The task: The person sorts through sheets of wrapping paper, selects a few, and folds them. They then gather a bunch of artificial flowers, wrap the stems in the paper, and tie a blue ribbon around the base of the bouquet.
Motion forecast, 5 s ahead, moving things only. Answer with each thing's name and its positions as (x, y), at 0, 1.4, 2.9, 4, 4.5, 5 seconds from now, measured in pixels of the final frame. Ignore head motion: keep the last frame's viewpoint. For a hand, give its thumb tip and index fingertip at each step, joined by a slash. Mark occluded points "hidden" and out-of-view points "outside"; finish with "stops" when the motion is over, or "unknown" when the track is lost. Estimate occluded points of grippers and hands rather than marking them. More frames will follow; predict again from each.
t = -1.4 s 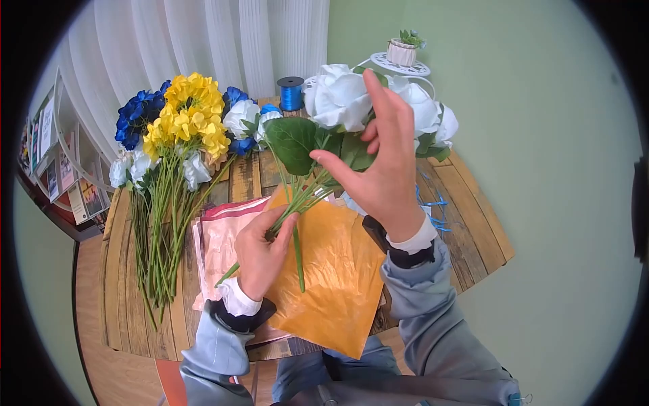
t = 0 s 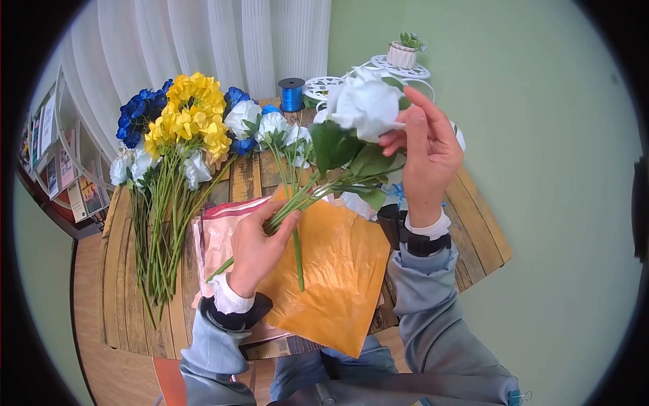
bunch of pale blue artificial roses: (350, 147) (329, 129) (308, 120) stops
left hand: (294, 215)/(287, 208) (285, 204)/(277, 205) (272, 201)/(261, 197) stops
right hand: (407, 114)/(406, 92) (392, 119)/(403, 100) (391, 116)/(422, 84) (362, 123)/(400, 87) (385, 120)/(392, 97) (364, 122)/(409, 82)

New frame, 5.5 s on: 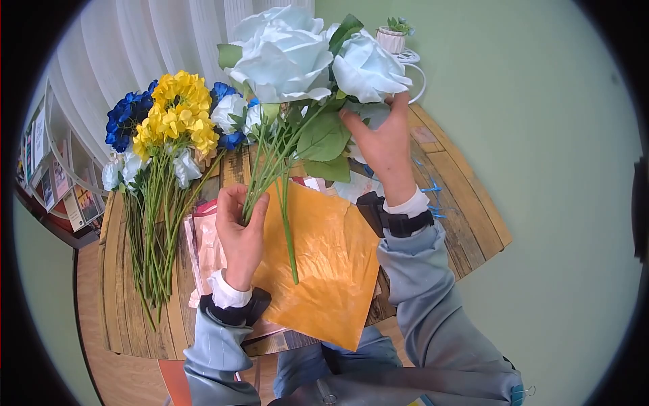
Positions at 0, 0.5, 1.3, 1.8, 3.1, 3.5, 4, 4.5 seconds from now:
bunch of pale blue artificial roses: (304, 107) (299, 109) (300, 117) (303, 120) (316, 133) (326, 139) (328, 142) (329, 146)
left hand: (264, 197)/(249, 192) (254, 193)/(243, 187) (256, 193)/(252, 188) (258, 194)/(258, 197) (268, 204)/(267, 186) (271, 209)/(271, 190) stops
right hand: (348, 115)/(391, 70) (386, 106)/(409, 70) (364, 99)/(395, 60) (356, 102)/(384, 63) (354, 117)/(357, 79) (364, 117)/(352, 86) (372, 118)/(358, 85) (355, 119)/(354, 95)

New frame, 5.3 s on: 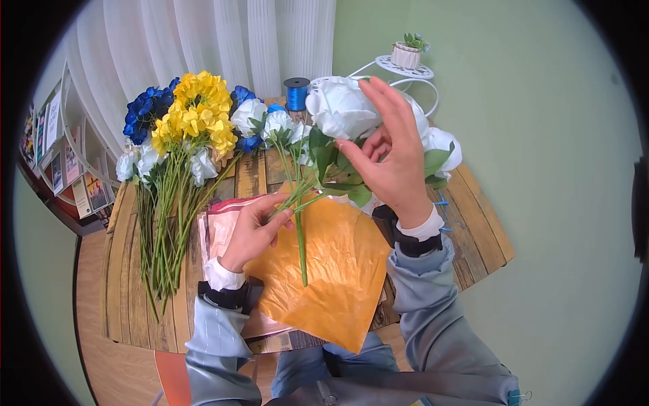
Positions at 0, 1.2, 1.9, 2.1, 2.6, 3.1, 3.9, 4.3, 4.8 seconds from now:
bunch of pale blue artificial roses: (345, 150) (358, 147) (346, 143) (345, 144) (343, 146) (326, 122) (329, 122) (354, 139) (329, 128)
left hand: (289, 213)/(292, 195) (291, 214)/(297, 198) (287, 210)/(292, 195) (287, 210)/(292, 197) (289, 214)/(292, 199) (278, 208)/(278, 189) (270, 204)/(276, 193) (272, 222)/(275, 205) (254, 203)/(252, 224)
right hand: (343, 148)/(361, 90) (389, 120)/(411, 86) (388, 123)/(401, 87) (409, 114)/(419, 89) (399, 125)/(397, 97) (422, 112)/(426, 94) (403, 112)/(410, 96) (408, 114)/(417, 98) (406, 111)/(408, 96)

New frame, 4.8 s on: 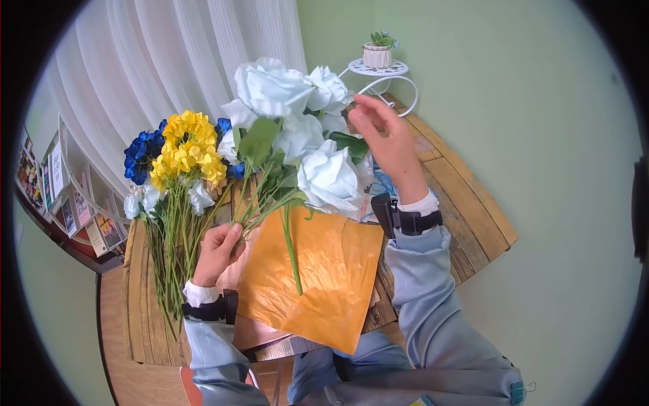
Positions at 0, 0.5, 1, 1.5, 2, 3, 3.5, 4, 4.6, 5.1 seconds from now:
bunch of pale blue artificial roses: (294, 147) (296, 150) (296, 154) (298, 154) (307, 164) (294, 160) (296, 162) (277, 142) (285, 141) (293, 140)
left hand: (238, 225)/(240, 244) (239, 234)/(248, 233) (236, 236)/(244, 247) (237, 235)/(250, 239) (243, 239)/(244, 252) (233, 237)/(240, 250) (238, 249)/(246, 235) (237, 221)/(245, 216) (250, 223)/(259, 217) (262, 222)/(269, 224)
right hand: (354, 117)/(358, 101) (347, 122)/(354, 110) (351, 121)/(350, 126) (335, 147)/(344, 127) (334, 146)/(337, 134) (335, 133)/(332, 131) (357, 116)/(354, 111) (330, 143)/(364, 85) (341, 121)/(349, 100) (368, 106)/(373, 90)

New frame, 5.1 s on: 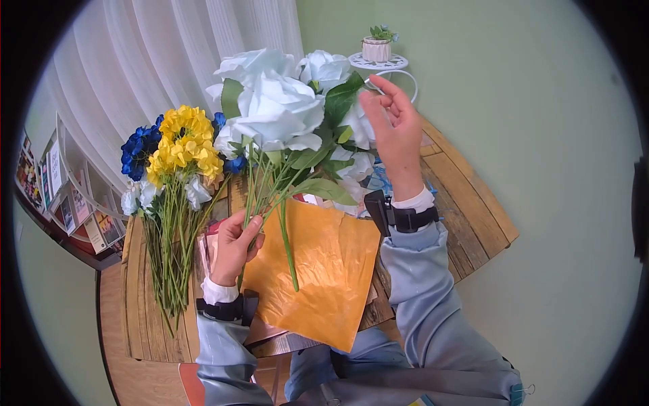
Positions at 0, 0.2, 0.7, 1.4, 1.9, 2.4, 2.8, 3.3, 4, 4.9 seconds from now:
bunch of pale blue artificial roses: (289, 134) (293, 133) (299, 141) (292, 125) (298, 130) (304, 132) (306, 129) (304, 138) (301, 155) (294, 155)
left hand: (257, 217)/(265, 220) (261, 219)/(266, 217) (263, 227)/(270, 219) (262, 213)/(270, 215) (266, 218)/(274, 216) (269, 224)/(273, 211) (272, 223)/(276, 212) (291, 231)/(298, 218) (295, 245)/(297, 228) (287, 242)/(292, 228)
right hand: (365, 99)/(371, 82) (351, 116)/(371, 79) (368, 109)/(375, 87) (351, 124)/(379, 65) (355, 117)/(377, 74) (372, 112)/(376, 94) (392, 100)/(386, 95) (347, 120)/(374, 73) (366, 110)/(375, 80) (357, 125)/(357, 95)

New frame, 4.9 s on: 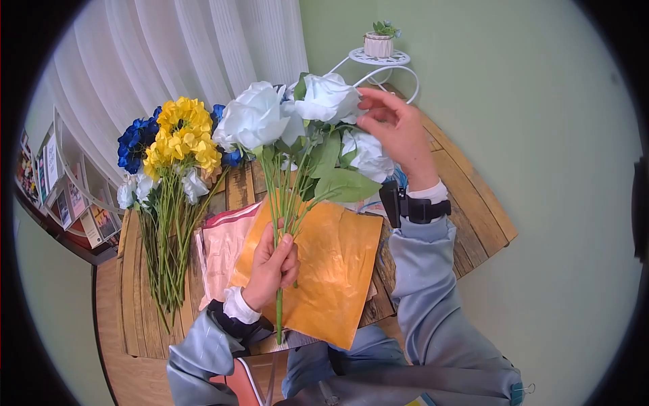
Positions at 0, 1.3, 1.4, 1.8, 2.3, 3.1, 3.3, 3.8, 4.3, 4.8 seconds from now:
bunch of pale blue artificial roses: (296, 147) (279, 148) (276, 149) (282, 152) (280, 155) (284, 153) (285, 150) (288, 151) (293, 155) (293, 159)
left hand: (287, 237)/(292, 222) (271, 234)/(279, 220) (269, 233)/(278, 223) (276, 238)/(292, 223) (290, 243)/(299, 229) (288, 240)/(299, 227) (286, 239)/(299, 225) (286, 238)/(304, 224) (286, 238)/(308, 226) (289, 241)/(310, 230)
right hand: (361, 119)/(362, 88) (344, 116)/(351, 89) (350, 108)/(358, 84) (309, 137)/(326, 85) (331, 123)/(335, 83) (349, 104)/(350, 80) (331, 135)/(329, 95) (343, 120)/(352, 75) (341, 126)/(344, 76) (324, 151)/(307, 112)

